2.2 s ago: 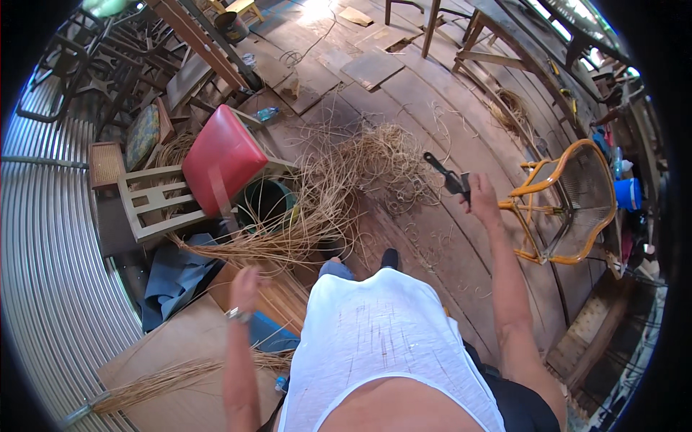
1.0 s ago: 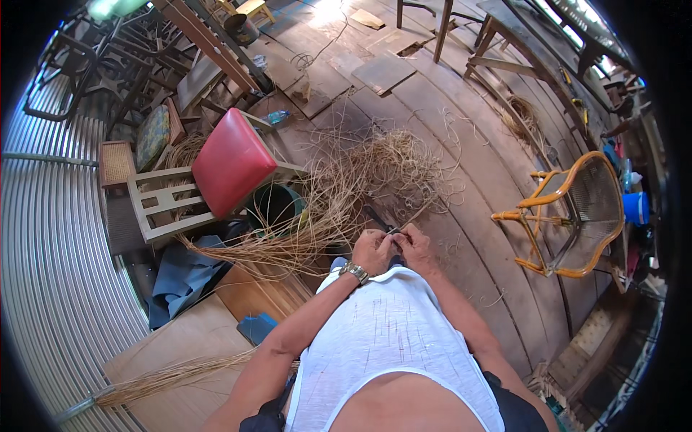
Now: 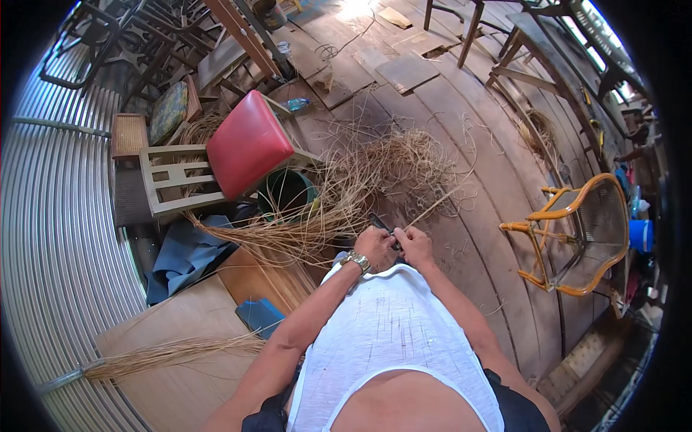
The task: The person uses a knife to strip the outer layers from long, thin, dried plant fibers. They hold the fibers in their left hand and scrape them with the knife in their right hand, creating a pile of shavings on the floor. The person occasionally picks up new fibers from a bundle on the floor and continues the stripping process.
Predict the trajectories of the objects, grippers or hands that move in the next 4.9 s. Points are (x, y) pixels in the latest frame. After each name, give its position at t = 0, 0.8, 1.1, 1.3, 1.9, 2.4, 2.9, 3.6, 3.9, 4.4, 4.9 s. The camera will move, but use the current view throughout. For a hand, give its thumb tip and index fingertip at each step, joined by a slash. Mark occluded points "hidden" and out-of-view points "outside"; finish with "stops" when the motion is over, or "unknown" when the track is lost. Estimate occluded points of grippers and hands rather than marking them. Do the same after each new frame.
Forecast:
black two-handled scraper knife (spokeshave): (389, 234) (461, 205) (524, 195) (484, 206) (431, 240) (409, 218) (379, 227) (370, 245) (376, 238) (415, 191) (373, 226)
long thin rattan strip: (426, 212) (376, 256) (268, 233) (369, 224) (447, 221) (425, 207) (394, 211) (394, 218) (396, 218) (367, 249) (387, 208)
left hand: (393, 238)/(388, 237) (335, 283)/(327, 285) (250, 275)/(254, 275) (326, 243)/(329, 240) (430, 185)/(436, 191) (411, 253)/(408, 259) (372, 251)/(370, 255) (373, 250)/(367, 260) (378, 242)/(373, 252) (314, 304)/(310, 315) (370, 249)/(363, 242)
right hand: (398, 230)/(404, 242) (469, 193)/(467, 206) (532, 191)/(531, 200) (494, 202)/(495, 207) (440, 249)/(446, 248) (417, 218)/(420, 227) (383, 226)/(386, 234) (374, 241)/(380, 251) (380, 232)/(385, 243) (420, 183)/(426, 196) (376, 219)/(385, 232)

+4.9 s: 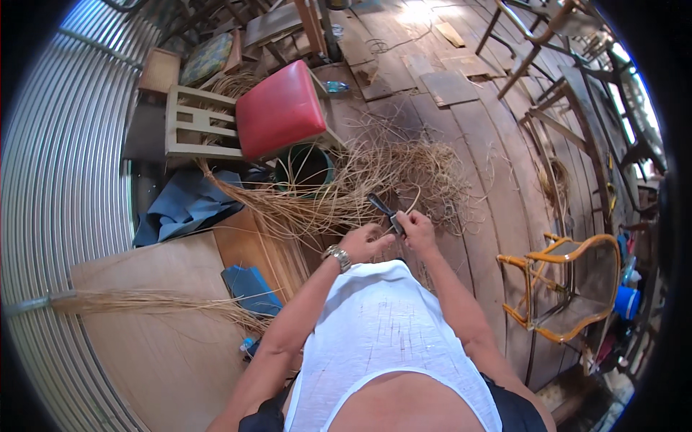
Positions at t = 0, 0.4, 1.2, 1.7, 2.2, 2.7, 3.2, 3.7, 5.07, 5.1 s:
black two-handled scraper knife (spokeshave): (395, 219) (397, 216) (405, 231) (475, 211) (413, 235) (552, 236) (421, 229) (449, 248) (436, 254) (434, 253)
long thin rattan strip: (413, 205) (382, 233) (424, 209) (380, 257) (439, 218) (217, 277) (401, 250) (385, 261) (394, 268) (394, 267)
left hand: (389, 239)/(380, 232) (366, 246)/(359, 258) (402, 241)/(396, 248) (280, 296)/(272, 297) (414, 243)/(404, 252) (211, 285)/(212, 303) (379, 263)/(373, 260) (311, 261)/(305, 265) (391, 218)/(387, 217) (398, 231)/(395, 232)
right hand: (399, 213)/(404, 227) (400, 206)/(403, 218) (409, 224)/(413, 236) (482, 203)/(482, 216) (417, 227)/(420, 239) (556, 234)/(550, 242) (429, 232)/(432, 235) (453, 247)/(456, 250) (439, 259)/(454, 238) (439, 257)/(453, 238)

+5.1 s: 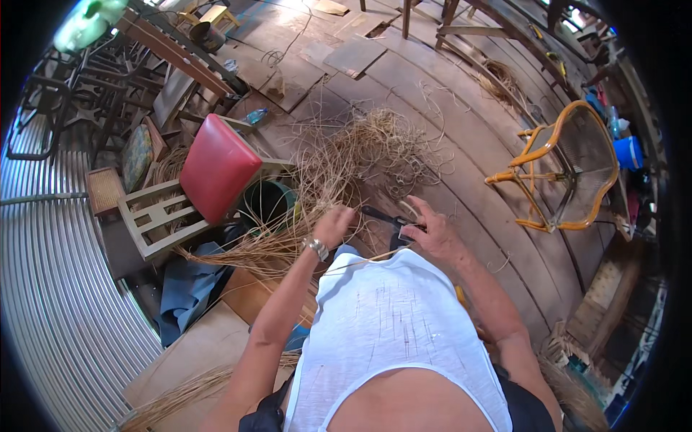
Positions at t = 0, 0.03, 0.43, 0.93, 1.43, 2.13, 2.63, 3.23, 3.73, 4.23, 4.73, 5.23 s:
black two-handled scraper knife (spokeshave): (400, 226) (398, 225) (409, 203) (396, 207) (381, 219) (375, 220) (374, 220) (389, 204) (402, 192) (388, 163) (411, 123) (456, 67)
long thin rattan strip: (373, 257) (371, 257) (371, 225) (296, 174) (360, 191) (349, 180) (351, 188) (375, 178) (375, 182) (383, 142) (408, 107) (444, 53)
small square metal blade: hidden hidden hidden hidden hidden hidden hidden hidden (446, 214) (491, 173) (522, 106) (514, 32)
left hand: (348, 213)/(345, 213) (358, 221)/(359, 222) (325, 233)/(330, 241) (350, 194)/(355, 204) (386, 211)/(378, 216) (375, 214)/(370, 216) (371, 213)/(370, 216) (390, 204)/(393, 209) (402, 193)/(405, 189) (382, 160)/(388, 163) (404, 120)/(413, 123) (453, 64)/(457, 70)
right hand: (404, 230)/(410, 199) (404, 227)/(410, 200) (417, 197)/(416, 207) (409, 204)/(406, 211) (399, 215)/(400, 216) (390, 217)/(390, 222) (388, 216)/(391, 218) (399, 226)/(399, 221) (441, 208)/(440, 208) (485, 181)/(483, 179) (519, 119)/(519, 119) (514, 37)/(514, 37)

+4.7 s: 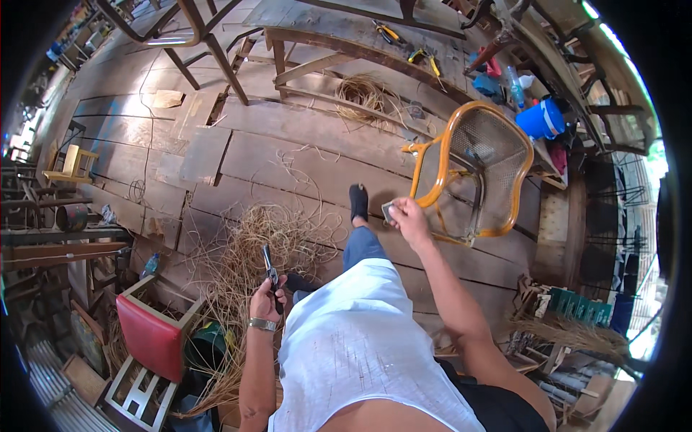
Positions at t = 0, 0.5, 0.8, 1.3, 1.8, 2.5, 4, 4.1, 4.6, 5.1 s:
black two-handled scraper knife (spokeshave): (274, 278) (295, 186) (323, 109) (324, 94) (332, 77) (336, 70) (333, 60) (337, 62) (351, 55) (348, 63)
long thin rattan strip: (264, 259) (274, 170) (293, 94) (307, 81) (320, 63) (326, 61) (299, 81) (294, 88) (293, 125) (295, 118)
small square metal blade: (388, 212) (366, 58) (363, 39) stops
pliers with yellow and black handles: (386, 32) (386, 32) (379, 26) (381, 27) (361, 54) (364, 56) (387, 38) stops
left hand: (266, 279)/(276, 276) (288, 188)/(296, 189) (322, 110)/(326, 113) (321, 96)/(325, 98) (327, 79)/(330, 83) (332, 73)/(336, 76) (301, 98)/(294, 97) (296, 111)/(292, 113) (301, 135)/(299, 138) (307, 126)/(305, 132)
right hand: (391, 208)/(392, 205) (369, 59)/(368, 59) (376, 39)/(387, 34) (379, 38)/(383, 42) (368, 75)/(356, 63) (369, 72)/(358, 60) (337, 62)/(336, 69) (344, 54)/(344, 66) (355, 55)/(358, 58) (354, 61)/(358, 65)

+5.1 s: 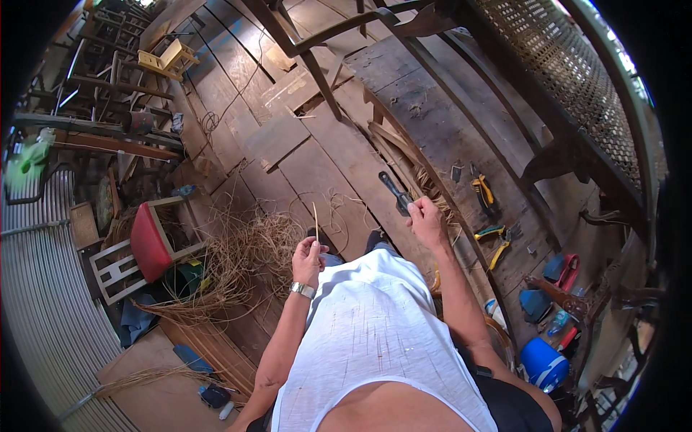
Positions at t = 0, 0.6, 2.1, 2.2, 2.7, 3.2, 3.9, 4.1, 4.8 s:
black two-handled scraper knife (spokeshave): (404, 203) (373, 226) (427, 252) (436, 257) (440, 260) (404, 231) (315, 300) (287, 326) (289, 344)
long thin rattan strip: (316, 221) (361, 199) (424, 191) (437, 149) (477, 141) (315, 173) (213, 280) (243, 283) (244, 321)
small square metal blade: (455, 173) (455, 173) (455, 173) (455, 173) (450, 168) (377, 231) (304, 316) (287, 338) hidden
left hand: (316, 241)/(316, 239) (364, 215)/(364, 229) (412, 185)/(402, 184) (437, 177)/(428, 167) (449, 173)/(442, 163) (368, 228)/(368, 225) (302, 318)/(303, 308) (286, 333)/(288, 327) (254, 345)/(264, 350)
right hand: (411, 206)/(413, 211) (376, 239)/(380, 234) (424, 256)/(431, 260) (431, 262)/(437, 266) (440, 270)/(439, 273) (411, 234)/(409, 241) (310, 313)/(319, 310) (293, 333)/(296, 336) (290, 345)/(296, 344)

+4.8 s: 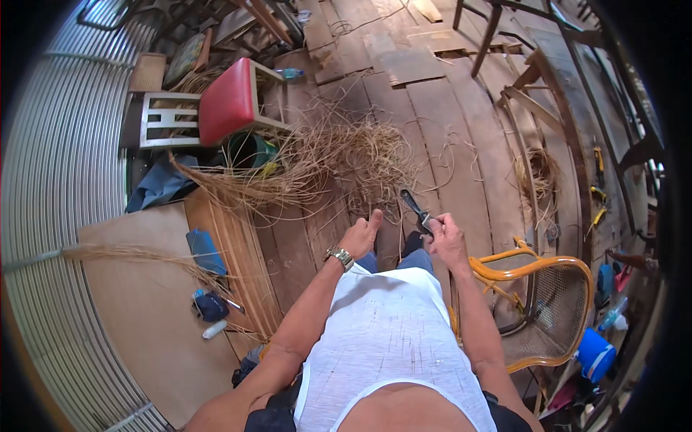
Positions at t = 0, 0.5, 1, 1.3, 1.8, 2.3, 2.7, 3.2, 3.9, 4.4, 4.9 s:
black two-handled scraper knife (spokeshave): (426, 221) (351, 232) (450, 241) (340, 213) (387, 223) (418, 227) (362, 253) (296, 254) (301, 254) (385, 211) (359, 247)
long thin rattan strip: (371, 178) (396, 227) (278, 266) (266, 253) (277, 258) (278, 263) (277, 204) (307, 252) (313, 248) (309, 266) (274, 221)
left hand: (374, 212)/(367, 235) (346, 251)/(346, 255) (201, 267)/(201, 266) (263, 256)/(264, 254) (219, 272)/(219, 273) (204, 273)/(203, 274) (270, 245)/(275, 242) (301, 268)/(306, 271) (302, 264)/(304, 271) (260, 298)/(260, 306) (272, 260)/(280, 258)
right hand: (431, 221)/(433, 225) (354, 236)/(361, 238) (451, 237)/(455, 243) (343, 215)/(352, 215) (388, 218)/(396, 225) (421, 223)/(427, 230) (365, 246)/(371, 247) (303, 254)/(309, 258) (303, 253)/(312, 262) (390, 209)/(393, 217) (364, 239)/(370, 243)

